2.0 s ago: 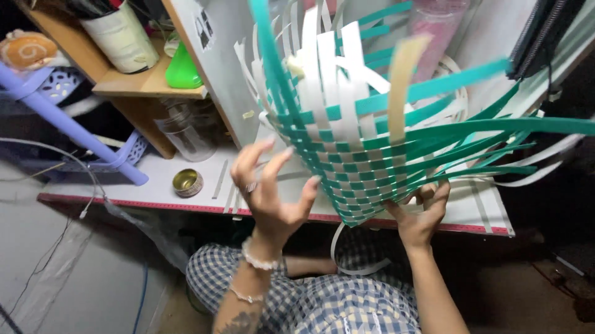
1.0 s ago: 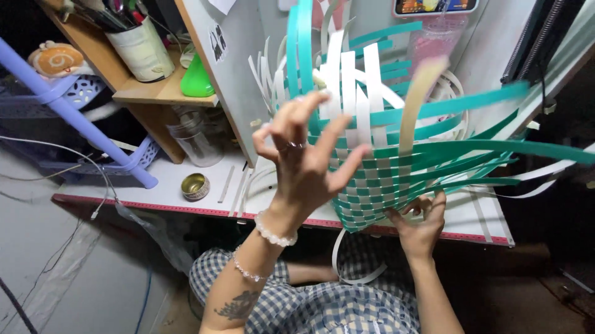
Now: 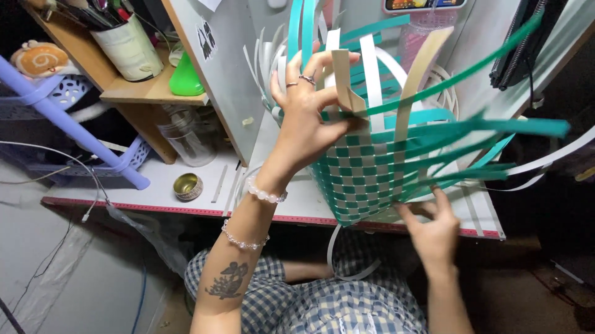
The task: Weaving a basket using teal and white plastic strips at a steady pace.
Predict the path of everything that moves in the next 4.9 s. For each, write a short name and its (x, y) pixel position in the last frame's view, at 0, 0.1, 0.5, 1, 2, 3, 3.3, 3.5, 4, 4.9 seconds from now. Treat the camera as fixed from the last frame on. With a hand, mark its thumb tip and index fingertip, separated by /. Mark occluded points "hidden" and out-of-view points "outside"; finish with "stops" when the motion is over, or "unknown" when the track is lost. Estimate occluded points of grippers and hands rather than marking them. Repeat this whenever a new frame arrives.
left hand: (367, 129)/(360, 117) (368, 128)/(359, 116) (377, 131)/(362, 122) (370, 123)/(369, 116) (370, 139)/(373, 115) (373, 126)/(372, 109) (356, 165)/(383, 107) (380, 175)/(347, 121) (377, 228)/(348, 203) (377, 226)/(343, 205)
right hand: (401, 206)/(426, 189) (422, 207)/(429, 207) (371, 143)/(383, 105) (378, 130)/(375, 106) (383, 130)/(384, 118) (374, 132)/(378, 126) (375, 144)/(381, 137) (387, 139)/(391, 137) (382, 150)/(386, 147) (382, 162)/(391, 162)

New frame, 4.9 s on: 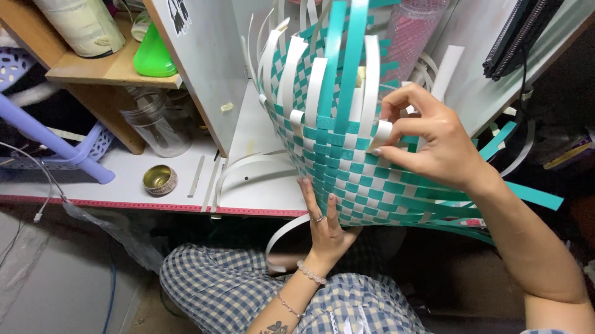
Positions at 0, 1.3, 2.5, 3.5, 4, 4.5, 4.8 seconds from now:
right hand: (380, 151)/(391, 152) (384, 144)/(395, 138) (377, 146)/(381, 125) (384, 138)/(376, 116) (389, 152)/(384, 120) (386, 141)/(389, 119) (388, 135)/(386, 116)

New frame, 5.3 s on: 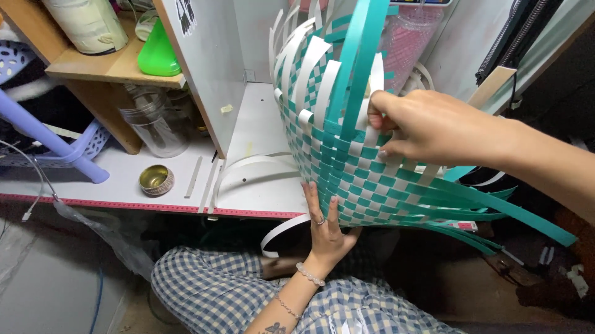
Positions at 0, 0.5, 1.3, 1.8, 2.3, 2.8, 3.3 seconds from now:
teal and white woven basket: (359, 143) (360, 144) (353, 140) (349, 136) (354, 142) (369, 134) (361, 137)
left hand: (361, 218)/(337, 198) (363, 219)/(337, 199) (362, 216)/(332, 197) (354, 210)/(327, 187) (357, 213)/(330, 192) (362, 208)/(338, 188) (348, 216)/(331, 190)
right hand: (387, 155)/(385, 129) (390, 149)/(385, 140) (377, 143)/(365, 127) unknown

